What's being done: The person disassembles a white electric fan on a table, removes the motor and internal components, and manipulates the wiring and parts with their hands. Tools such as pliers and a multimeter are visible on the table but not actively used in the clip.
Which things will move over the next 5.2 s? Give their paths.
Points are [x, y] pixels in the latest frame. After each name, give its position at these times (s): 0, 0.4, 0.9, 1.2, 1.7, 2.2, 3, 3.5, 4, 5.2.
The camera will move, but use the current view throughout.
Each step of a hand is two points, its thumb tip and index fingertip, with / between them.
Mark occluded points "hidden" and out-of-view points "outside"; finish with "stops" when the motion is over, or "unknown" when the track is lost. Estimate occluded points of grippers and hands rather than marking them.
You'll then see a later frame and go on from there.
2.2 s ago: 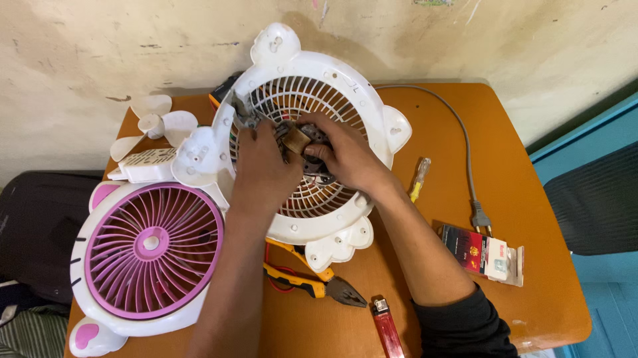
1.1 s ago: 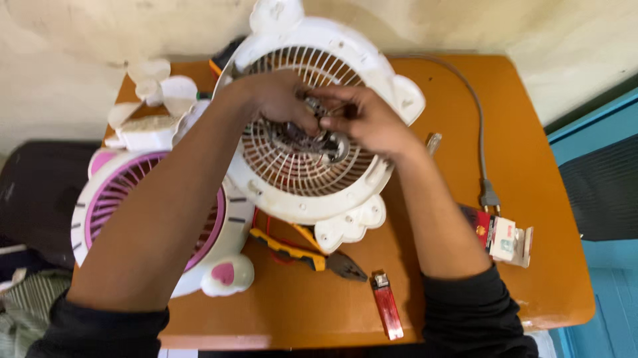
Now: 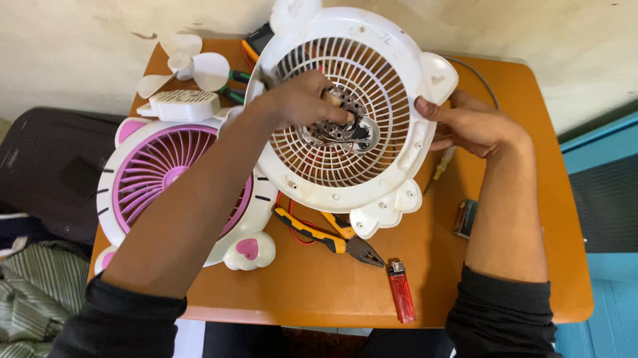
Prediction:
white plastic fan housing with grille: [339, 111] [333, 115] [335, 124] [332, 125] [333, 128] [335, 130] [333, 133] [334, 137] [335, 137] [342, 135]
metal fan motor with coil and wires: [337, 111] [330, 115] [330, 123] [327, 123] [321, 117] [322, 115] [332, 133] [333, 141] [333, 142] [338, 140]
left hand: [347, 122]/[349, 109] [342, 124]/[344, 111] [341, 124]/[332, 119] [341, 130]/[334, 115] [333, 118]/[322, 105] [335, 120]/[319, 102] [345, 138]/[336, 123] [340, 124]/[338, 139] [343, 122]/[340, 130] [339, 120]/[328, 94]
right hand: [418, 104]/[422, 93] [391, 143]/[397, 97] [401, 148]/[423, 90] [403, 152]/[425, 93] [404, 154]/[422, 97] [405, 151]/[427, 95] [405, 158]/[423, 106] [404, 161]/[421, 108] [403, 161]/[426, 108] [412, 159]/[429, 109]

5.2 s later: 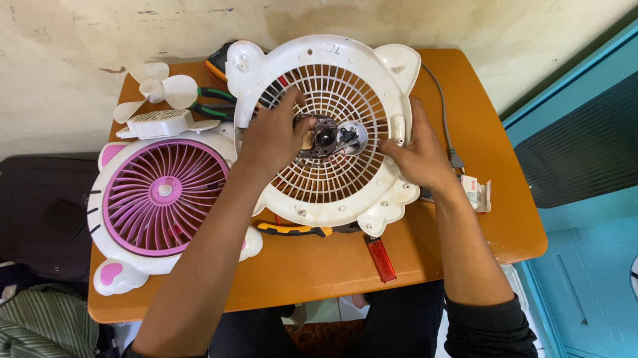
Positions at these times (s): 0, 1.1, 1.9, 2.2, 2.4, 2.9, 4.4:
metal fan motor with coil and wires: [318, 137] [323, 139] [319, 139] [320, 139] [323, 138] [320, 132] [320, 121]
left hand: [316, 119]/[302, 97] [307, 166]/[315, 125] [301, 161]/[296, 129] [310, 166]/[305, 118] [315, 165]/[314, 115] [323, 155]/[318, 103] [319, 131]/[318, 126]
right hand: [385, 143]/[393, 98] [387, 146]/[394, 103] [384, 147]/[396, 101] [371, 156]/[407, 77] [344, 161]/[340, 82] [326, 159]/[326, 108] [329, 145]/[324, 98]

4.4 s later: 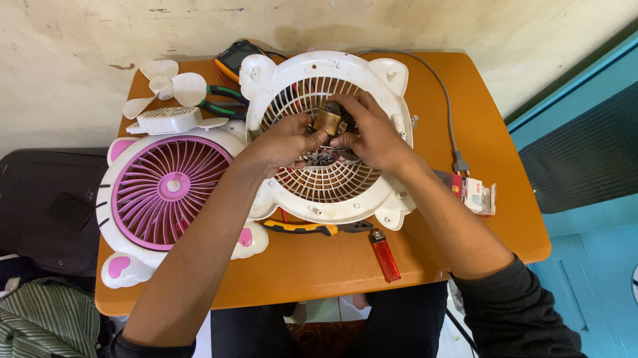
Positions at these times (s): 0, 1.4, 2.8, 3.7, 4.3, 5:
metal fan motor with coil and wires: [328, 122] [327, 141] [318, 118] [327, 133] [324, 126] [318, 127]
left hand: [327, 132]/[325, 127] [316, 128]/[303, 123] [299, 109]/[301, 110] [314, 124]/[315, 120] [304, 114]/[310, 117] [295, 109]/[308, 117]
right hand: [336, 146]/[333, 100] [336, 136]/[332, 113] [342, 160]/[318, 145] [351, 123]/[343, 106] [354, 105]/[344, 95] [328, 163]/[325, 147]

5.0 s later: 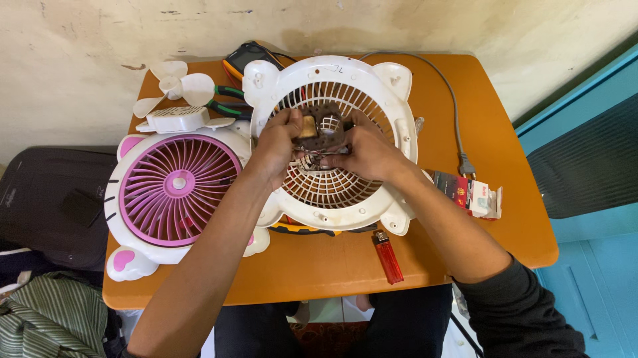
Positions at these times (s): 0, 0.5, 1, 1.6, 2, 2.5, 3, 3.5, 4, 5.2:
metal fan motor with coil and wires: [321, 128] [329, 143] [323, 138] [314, 129] [314, 126] [319, 139] [320, 140] [323, 144] [324, 145] [320, 151]
left hand: [299, 110]/[312, 118] [313, 124]/[319, 126] [304, 119]/[309, 120] [291, 118]/[301, 115] [291, 116]/[301, 114] [300, 123]/[307, 129] [299, 119]/[310, 126] [305, 128]/[311, 130] [327, 134]/[314, 135] [321, 133]/[323, 139]
right hand: [331, 165]/[328, 148] [352, 146]/[342, 124] [362, 132]/[343, 108] [350, 143]/[354, 131] [323, 169]/[347, 131] [339, 163]/[350, 111] [343, 157]/[355, 119] [350, 146]/[349, 121] [343, 149]/[351, 122] [336, 145]/[345, 123]

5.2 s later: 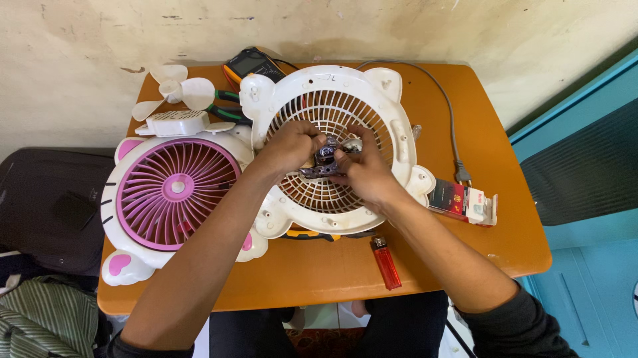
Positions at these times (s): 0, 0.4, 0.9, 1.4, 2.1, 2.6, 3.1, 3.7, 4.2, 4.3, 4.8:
white plastic fan housing with grille: [333, 149] [333, 149] [333, 149] [333, 149] [333, 149] [333, 149] [343, 148] [341, 147] [353, 152] stops
metal fan motor with coil and wires: [323, 157] [326, 158] [328, 156] [326, 154] [333, 153] [330, 156] [328, 154] [330, 156] [339, 155] [342, 149] [339, 156]
left hand: [323, 139]/[325, 144] [326, 141]/[327, 140] [331, 135]/[327, 132] [321, 128]/[327, 135] [333, 132]/[330, 134] [335, 136]/[334, 136] [334, 130]/[334, 133] [341, 134]/[334, 141] [343, 137]/[334, 116] [337, 171]/[338, 132] [329, 174]/[338, 136]
right hand: [339, 151]/[348, 129] [339, 153]/[343, 131] [345, 167]/[346, 134] [346, 174]/[349, 132] [345, 174]/[344, 136] [364, 169]/[351, 141] [338, 157]/[340, 132] [339, 156]/[343, 152] [341, 149]/[342, 146] [341, 149]/[342, 142] [344, 154]/[350, 142]

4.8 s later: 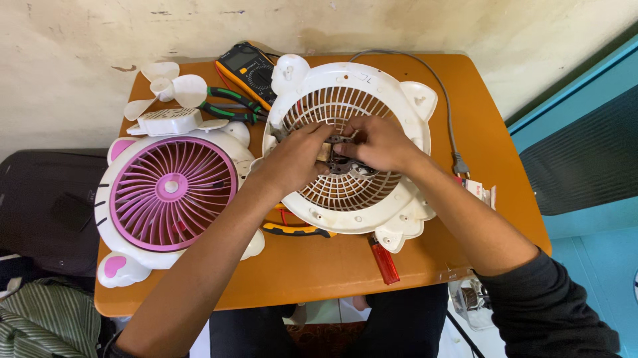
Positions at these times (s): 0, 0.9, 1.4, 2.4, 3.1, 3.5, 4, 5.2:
metal fan motor with coil and wires: [335, 153] [338, 156] [341, 157] [347, 156] [348, 153] [350, 155] [350, 155] [342, 154]
left hand: [325, 172]/[333, 134] [330, 177]/[336, 143] [333, 177]/[334, 148] [340, 175]/[344, 135] [339, 179]/[353, 137] [336, 181]/[353, 138] [337, 183]/[355, 138] [312, 171]/[329, 142]
right hand: [340, 151]/[346, 139] [339, 152]/[346, 143] [343, 152]/[348, 141] [391, 115]/[378, 102] [394, 127]/[382, 108] [359, 175]/[361, 136] [363, 181]/[364, 142] [358, 181]/[360, 141]

